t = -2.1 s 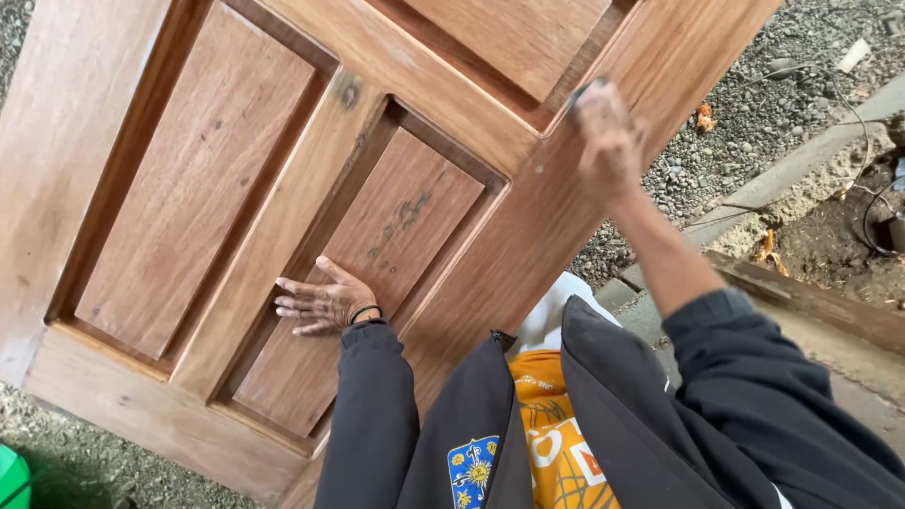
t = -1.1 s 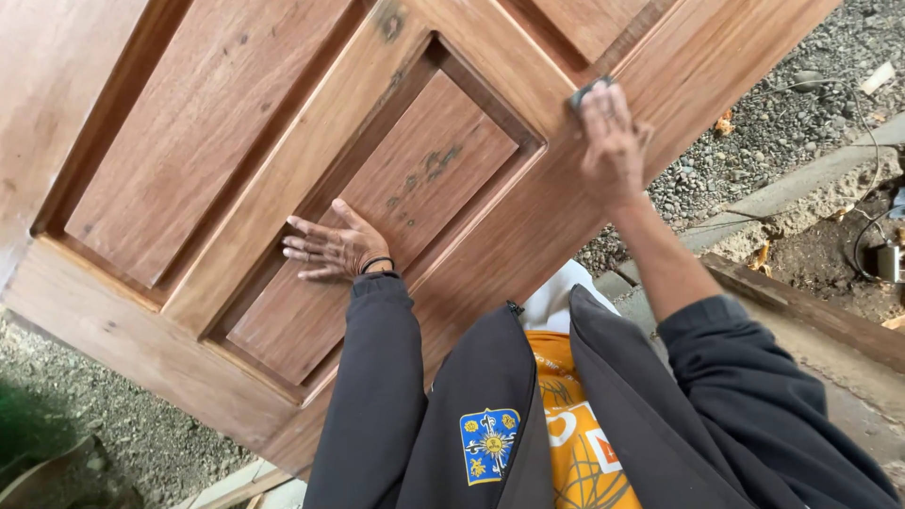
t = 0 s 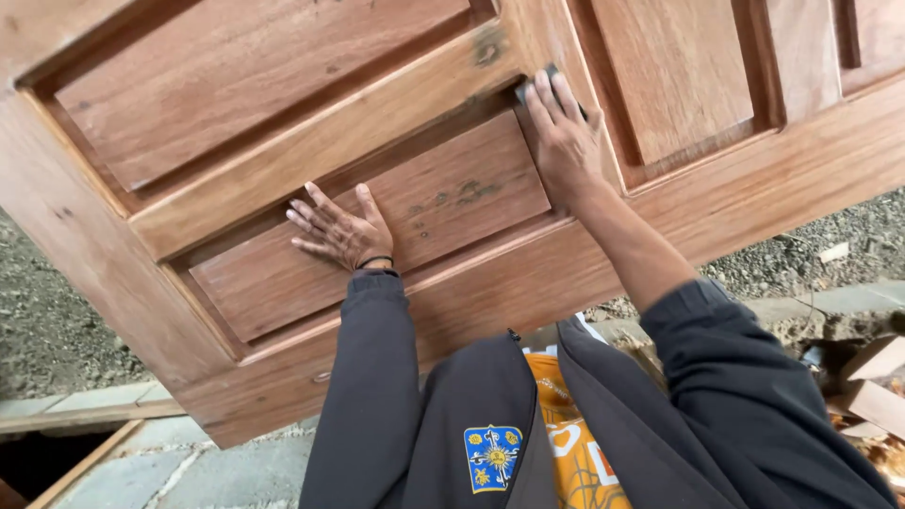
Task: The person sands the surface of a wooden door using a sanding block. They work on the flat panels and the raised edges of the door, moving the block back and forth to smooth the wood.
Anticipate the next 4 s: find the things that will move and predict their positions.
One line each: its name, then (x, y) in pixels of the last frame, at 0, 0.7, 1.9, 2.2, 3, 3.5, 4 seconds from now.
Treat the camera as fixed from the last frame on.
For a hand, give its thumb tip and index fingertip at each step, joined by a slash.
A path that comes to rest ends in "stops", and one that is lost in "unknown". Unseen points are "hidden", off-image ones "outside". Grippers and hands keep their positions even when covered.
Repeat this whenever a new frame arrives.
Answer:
small dark grey sanding block: (542, 88) (598, 210) (605, 187) (592, 103) (613, 197) (586, 151) (543, 70)
left hand: (363, 187)/(308, 187) (364, 184)/(312, 185) (550, 123)/(546, 115) (549, 116)/(547, 108) (391, 161)/(352, 148) (381, 162)/(365, 167) (374, 165)/(363, 167)
right hand: (550, 127)/(531, 95) (606, 231)/(582, 205) (613, 211)/(595, 184) (603, 142)/(581, 110) (622, 221)/(600, 191) (591, 170)/(566, 144) (558, 89)/(523, 55)

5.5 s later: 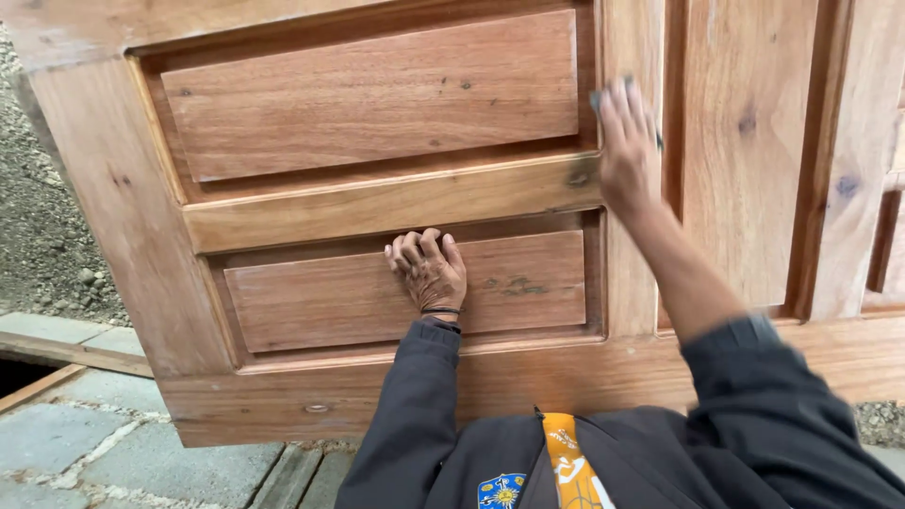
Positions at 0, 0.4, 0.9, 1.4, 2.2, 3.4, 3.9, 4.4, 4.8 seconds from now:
small dark grey sanding block: (617, 107) (656, 28) hidden hidden (623, 79) (529, 169) (431, 183) (518, 189) (350, 212)
left hand: (446, 237)/(436, 234) (446, 236)/(436, 233) (447, 236)/(436, 233) (448, 237)/(436, 232) (451, 237)/(439, 233) (448, 237)/(434, 234) (427, 243)/(414, 239) (454, 227)/(437, 193) (242, 279)/(202, 269)
right hand: (622, 118)/(606, 82) (628, 31)/outside (650, 19)/outside (641, 40)/outside (613, 98)/(612, 63) (557, 201)/(525, 171) (455, 207)/(435, 174) (539, 216)/(515, 189) (380, 244)/(337, 217)

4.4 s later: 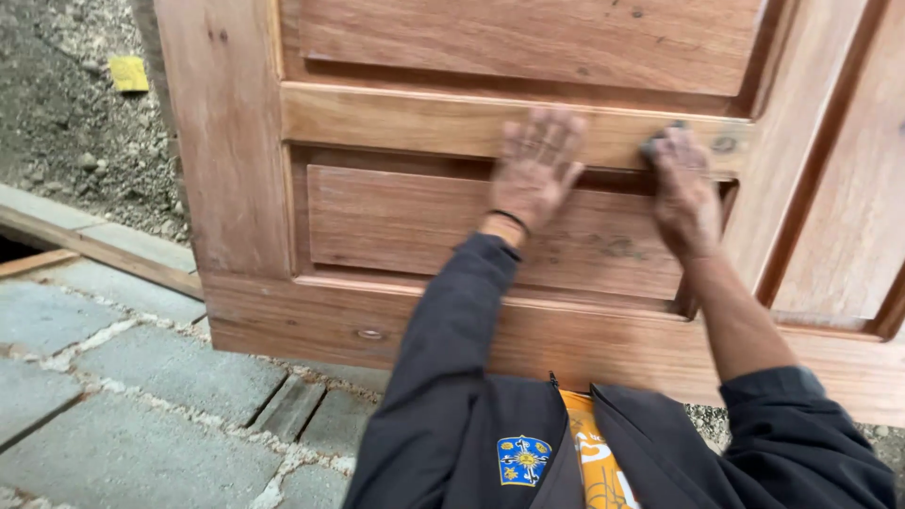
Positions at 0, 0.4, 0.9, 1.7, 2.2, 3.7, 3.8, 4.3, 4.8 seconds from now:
small dark grey sanding block: (663, 143) (479, 129) (610, 158) (303, 129) (416, 126) (536, 155) (617, 155) (299, 123) (278, 123)
left hand: (580, 171)/(578, 128) (331, 181)/(291, 160) (319, 179)/(288, 160) (302, 186)/(283, 171) (307, 187)/(284, 172) (311, 183)/(293, 170) (310, 183)/(292, 171) (306, 189)/(284, 174) (297, 187)/(281, 173)
right hand: (675, 177)/(663, 142) (498, 172)/(465, 131) (608, 194)/(590, 159) (335, 162)/(297, 130) (427, 153)/(402, 129) (558, 195)/(540, 153) (618, 195)/(598, 155) (321, 162)/(283, 129) (303, 168)/(265, 135)

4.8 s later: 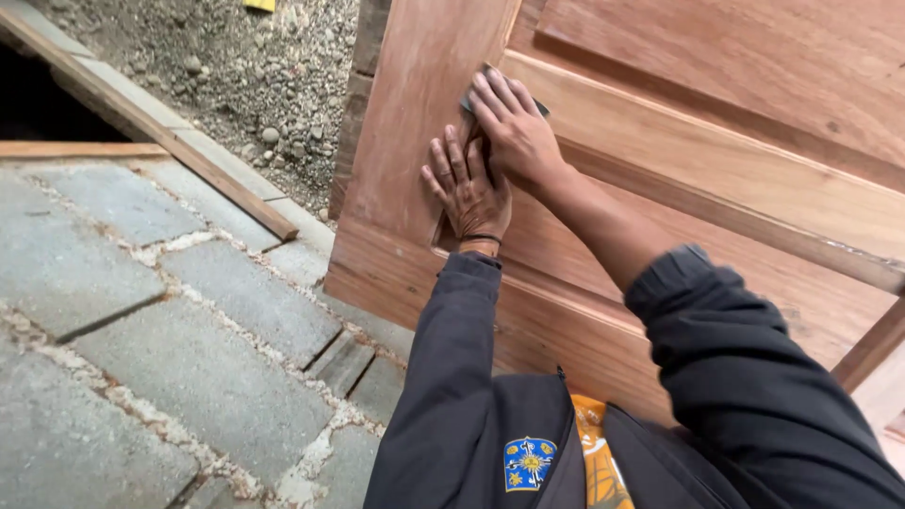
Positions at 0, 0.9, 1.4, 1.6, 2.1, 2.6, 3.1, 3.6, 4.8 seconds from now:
small dark grey sanding block: (493, 93) (710, 144) (786, 165) outside outside outside (819, 161) (563, 76) (543, 53)
right hand: (496, 145)/(478, 101) (717, 171)/(696, 138) (810, 207)/(782, 160) outside outside outside (822, 165)/(806, 158) (570, 79)/(566, 78) (544, 60)/(548, 65)

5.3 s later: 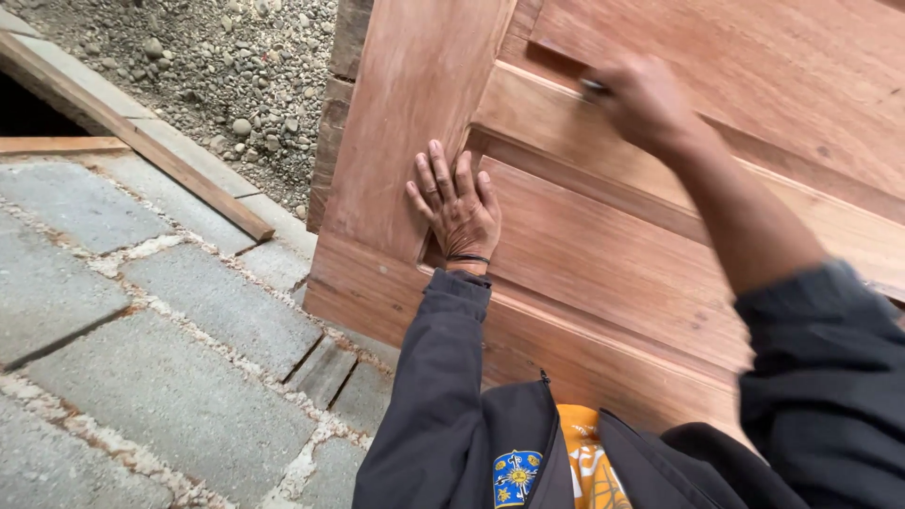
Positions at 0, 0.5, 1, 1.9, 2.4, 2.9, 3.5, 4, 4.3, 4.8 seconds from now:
small dark grey sanding block: (594, 88) (537, 64) (859, 195) (880, 207) (679, 122) (576, 77) outside outside outside outside
right hand: (594, 90)/(591, 94) (551, 78)/(551, 79) (853, 195)/(837, 184) (889, 205)/(869, 205) (686, 128)/(677, 129) (587, 88)/(590, 89) outside outside outside outside

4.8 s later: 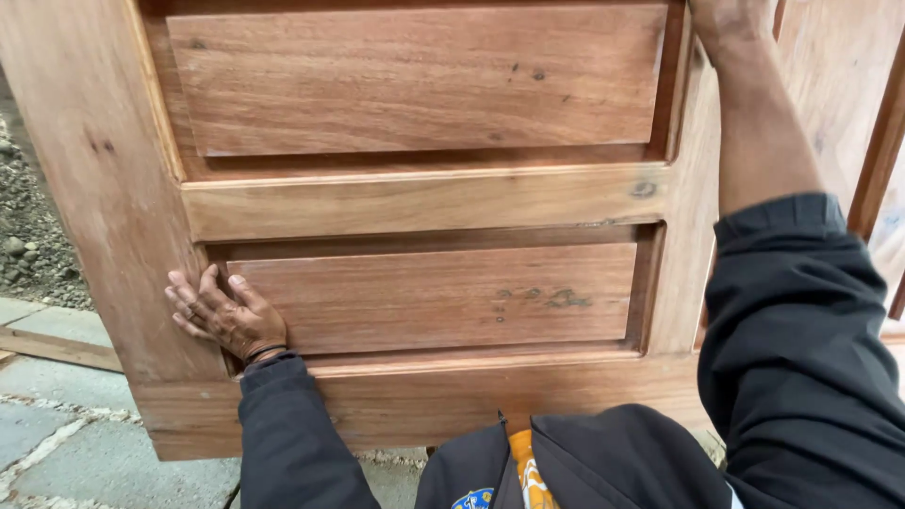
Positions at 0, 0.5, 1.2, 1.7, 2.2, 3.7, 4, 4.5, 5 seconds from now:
small dark grey sanding block: (697, 96) (708, 46) (714, 51) (698, 166) (694, 61) (701, 12) (691, 92) (705, 20) (675, 195)
right hand: (706, 26)/(711, 24) outside (706, 47)/(710, 36) (681, 148)/(692, 150) (694, 101)/(689, 97) (717, 51)/(711, 38) (696, 82)/(698, 84) (698, 78)/(710, 82) (672, 163)/(686, 170)

